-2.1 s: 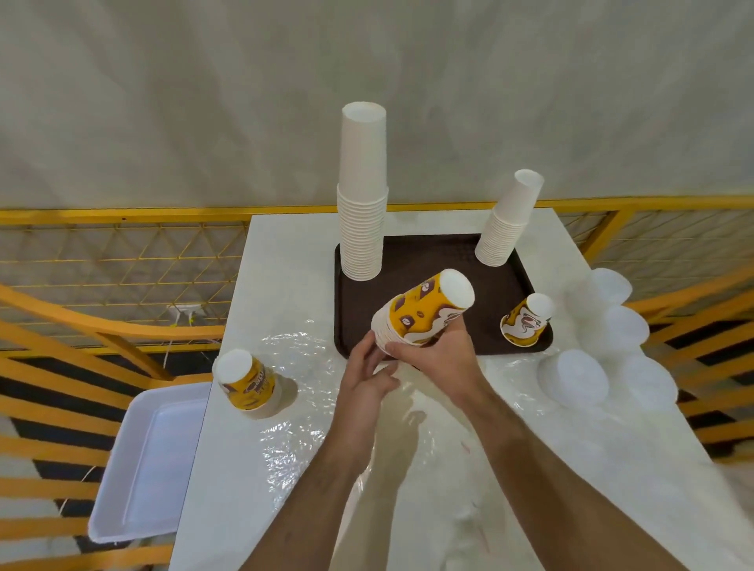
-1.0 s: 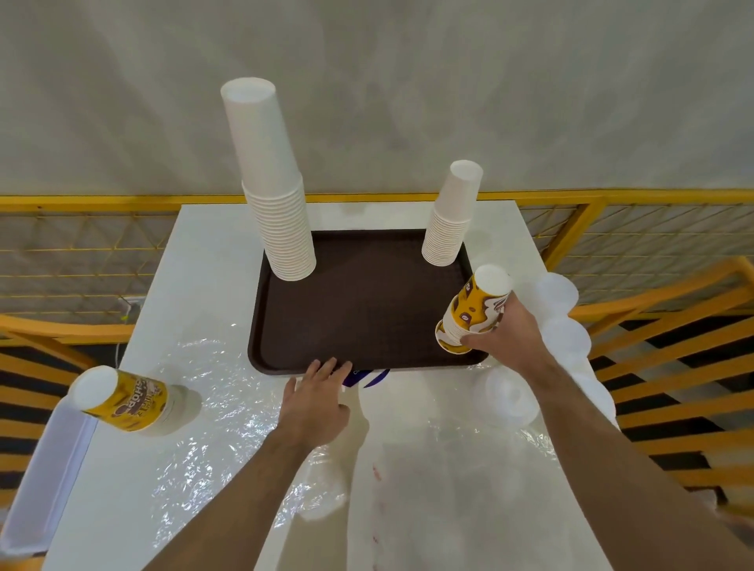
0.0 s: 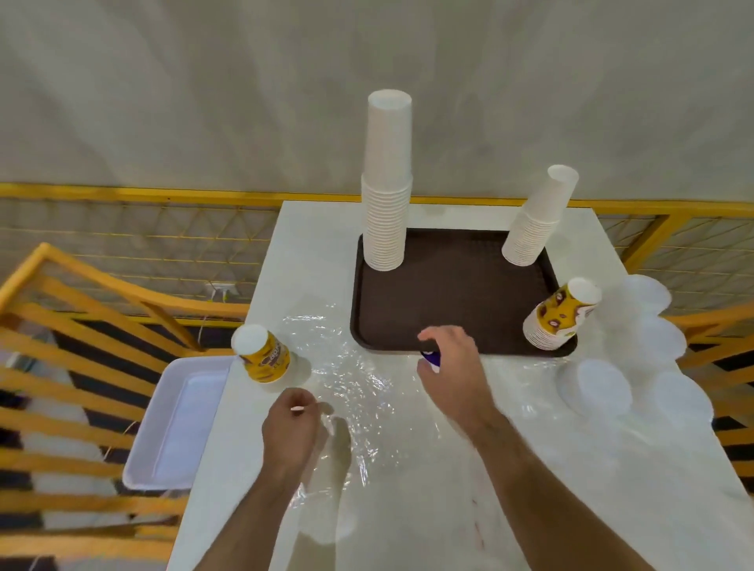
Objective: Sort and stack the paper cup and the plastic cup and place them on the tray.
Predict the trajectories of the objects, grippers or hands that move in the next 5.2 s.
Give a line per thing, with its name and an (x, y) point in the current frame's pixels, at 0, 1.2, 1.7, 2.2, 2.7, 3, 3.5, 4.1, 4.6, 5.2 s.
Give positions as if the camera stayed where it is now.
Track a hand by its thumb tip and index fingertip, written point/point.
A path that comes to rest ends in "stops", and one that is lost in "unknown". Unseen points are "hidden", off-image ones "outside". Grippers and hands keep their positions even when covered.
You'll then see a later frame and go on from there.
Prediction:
stack of yellow printed paper cups: (264, 356) (312, 338) (438, 320) (610, 244) (582, 292) stops
short stack of wide translucent plastic cups: (674, 400) (674, 400) (674, 400) (674, 400) (674, 400) (674, 400) (674, 400) (674, 400) (660, 401) (656, 411)
left hand: (320, 409)/(317, 403) (338, 373)/(315, 332) (444, 377)/(429, 314) (434, 377)/(427, 342) (426, 373)/(425, 341) (425, 375)/(425, 342) (431, 382)/(434, 361) (541, 402)/(558, 404) (702, 381)/(677, 374) (696, 399)/(671, 397)
right hand: (423, 362)/(420, 337) (389, 369)/(387, 324) (436, 384)/(439, 311) (570, 279)/(626, 242) (548, 317)/(592, 286) (542, 322)/(588, 295) (565, 331)/(605, 306) (651, 401)/(638, 390) (699, 385)/(706, 405) (671, 396)/(683, 407)

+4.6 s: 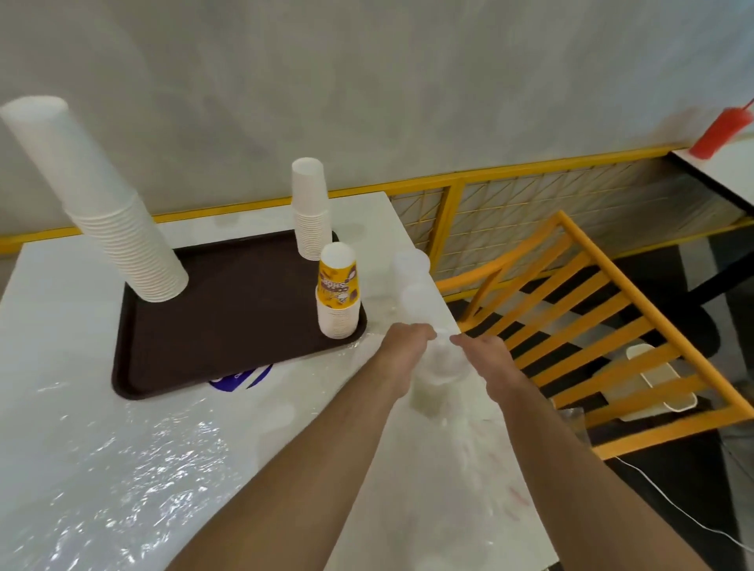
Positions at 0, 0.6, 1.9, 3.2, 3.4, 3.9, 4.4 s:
short stack of wide translucent plastic cups: (443, 354) (445, 364) (386, 330) (173, 358) (172, 357) (153, 355) (149, 354)
left hand: (434, 335)/(427, 332) (449, 348)/(439, 351) (389, 336)/(376, 325) (139, 351)/(121, 371) (135, 353)/(132, 365) (110, 341)/(109, 323) (275, 352)/(287, 347)
right hand: (451, 335)/(467, 349) (439, 350)/(453, 356) (402, 317)/(386, 315) (164, 345)/(178, 352) (162, 343)/(168, 341) (165, 330)/(173, 326) (337, 333)/(328, 333)

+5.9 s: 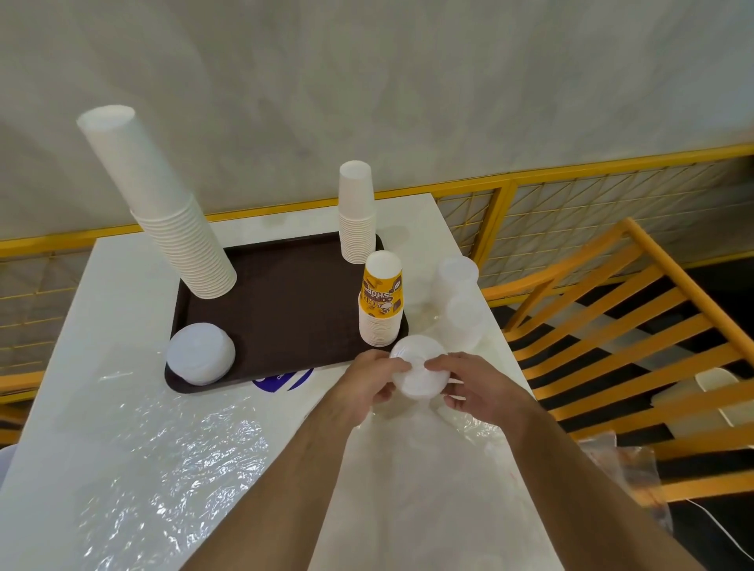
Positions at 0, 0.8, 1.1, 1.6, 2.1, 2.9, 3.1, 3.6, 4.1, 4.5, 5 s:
short stack of translucent plastic cups: (418, 366) (365, 350) (296, 303) (263, 265) stops
stack of translucent plastic cups: (461, 323) (461, 323) (461, 323) (461, 323) (461, 323) (461, 323) (461, 323) (468, 327) (480, 318) (451, 339) (311, 309)
left hand: (410, 365)/(401, 360) (349, 347)/(348, 343) (256, 308)/(258, 303) (219, 400)/(219, 365) (207, 386)/(214, 363) (385, 364)/(395, 363) (449, 326)/(443, 325) (467, 308)/(452, 318) (480, 310)/(468, 315) (447, 333)/(435, 333) (309, 302)/(298, 307)
right hand: (423, 365)/(430, 361) (367, 346)/(366, 332) (292, 299)/(315, 290) (254, 258)/(279, 263) (254, 247)/(288, 253) (429, 313)/(428, 315) (488, 304)/(492, 309) (467, 310)/(477, 325) (480, 311)/(485, 316) (467, 310)/(451, 331) (433, 372)/(437, 374)

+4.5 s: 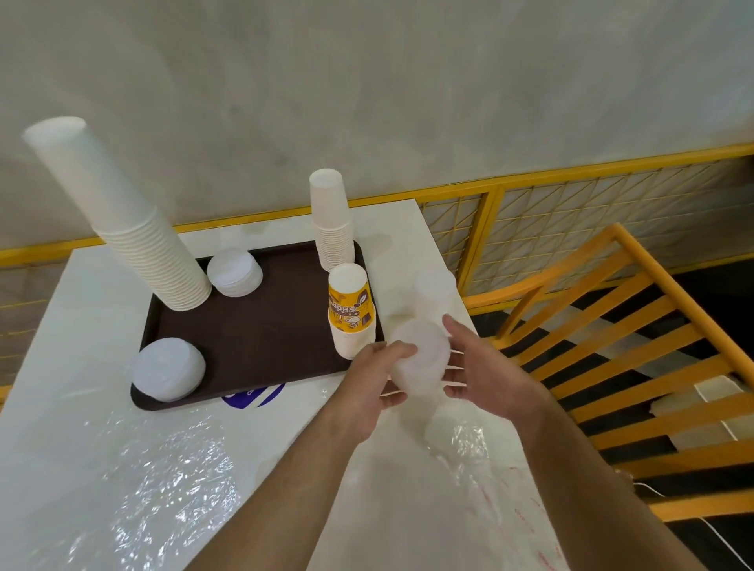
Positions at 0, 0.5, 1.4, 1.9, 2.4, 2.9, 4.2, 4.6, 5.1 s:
stack of translucent plastic cups: (419, 356) (277, 324) (320, 281) stops
single clear plastic cup: hidden hidden hidden hidden (441, 340) (439, 344) (314, 273) (313, 271) (311, 267)
left hand: (414, 349)/(406, 348) (273, 316)/(266, 320) (315, 271)/(296, 277) (286, 229)/(287, 219) (441, 287)/(430, 282) (425, 301)/(415, 316) (296, 264)/(295, 260) (306, 265)/(302, 257) (295, 232)/(290, 226)
right hand: (436, 324)/(422, 345) (407, 387)/(413, 389) (404, 393)/(409, 386) (415, 384)/(421, 379) (466, 275)/(466, 287) (445, 334)/(457, 328) (336, 260)/(339, 263) (328, 268)/(333, 263) (358, 235)/(355, 238)

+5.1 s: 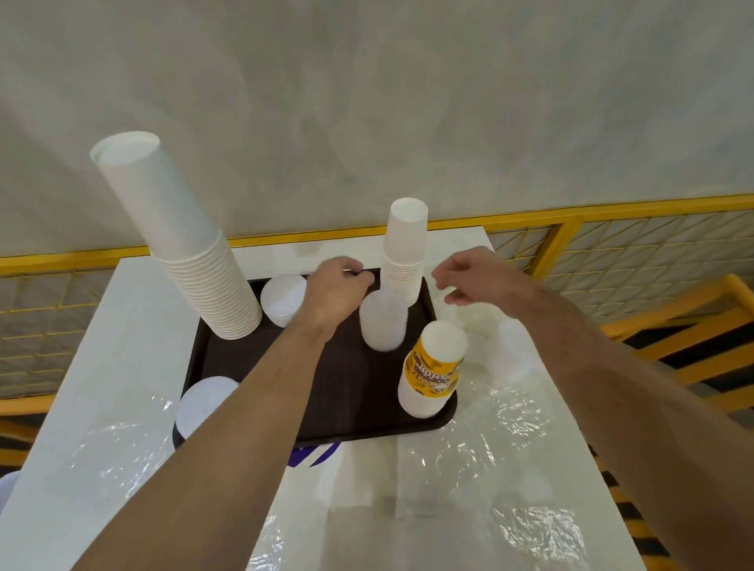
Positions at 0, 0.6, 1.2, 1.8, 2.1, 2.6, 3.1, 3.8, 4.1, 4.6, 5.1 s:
stack of translucent plastic cups: hidden hidden (512, 346) (519, 330) (552, 305) (430, 252) (328, 377) (325, 392) stops
left hand: (371, 271)/(362, 260) (586, 308)/(566, 286) (521, 334)/(504, 343) (530, 323)/(515, 328) (565, 298)/(540, 298) (432, 249)/(421, 250) (313, 376)/(307, 371) (291, 390)/(283, 392) (319, 502)/(310, 505) (353, 543)/(337, 528) outside/(319, 555)
right hand: (440, 278)/(435, 279) (552, 315)/(550, 329) (524, 338)/(529, 356) (535, 326)/(526, 342) (574, 295)/(563, 312) (448, 243)/(440, 257) (316, 371)/(336, 379) (348, 389)/(369, 398) (429, 468)/(416, 456) (507, 542)/(519, 522) (503, 542)/(502, 546)

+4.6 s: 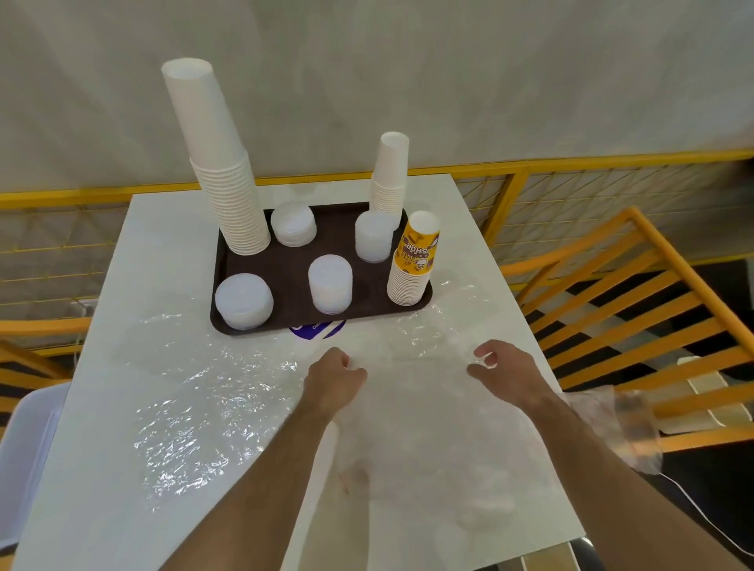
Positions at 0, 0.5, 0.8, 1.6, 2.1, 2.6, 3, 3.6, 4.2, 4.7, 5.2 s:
short stack of wide translucent plastic cups: (244, 300) (244, 300) (244, 300) (244, 300) (249, 297) (256, 298) (281, 295) (306, 292) (315, 288) stops
short stack of translucent plastic cups: (293, 224) (293, 224) (293, 224) (293, 224) (293, 224) (293, 224) (293, 224) (290, 224) (322, 251) (329, 251) (329, 251)
stack of translucent plastic cups: (331, 284) (331, 284) (331, 284) (331, 284) (330, 288) (357, 275) stops
left hand: (362, 369)/(349, 364) (337, 380)/(341, 369) (325, 415)/(315, 404) (245, 325)/(240, 292) (255, 321)/(257, 292) (236, 293)/(229, 279) (265, 291)/(260, 277) (289, 282)/(281, 272) (303, 286)/(297, 275) (308, 251)/(302, 234) (302, 237)/(303, 229)
right hand: (468, 363)/(476, 355) (465, 360)/(465, 365) (436, 384)/(438, 379) (347, 298)/(350, 288) (323, 275)/(317, 261) (268, 268)/(270, 252) (278, 282)/(284, 260) (293, 216)/(275, 197) (325, 245)/(302, 240) (329, 170)/(309, 154) (372, 165)/(394, 135)

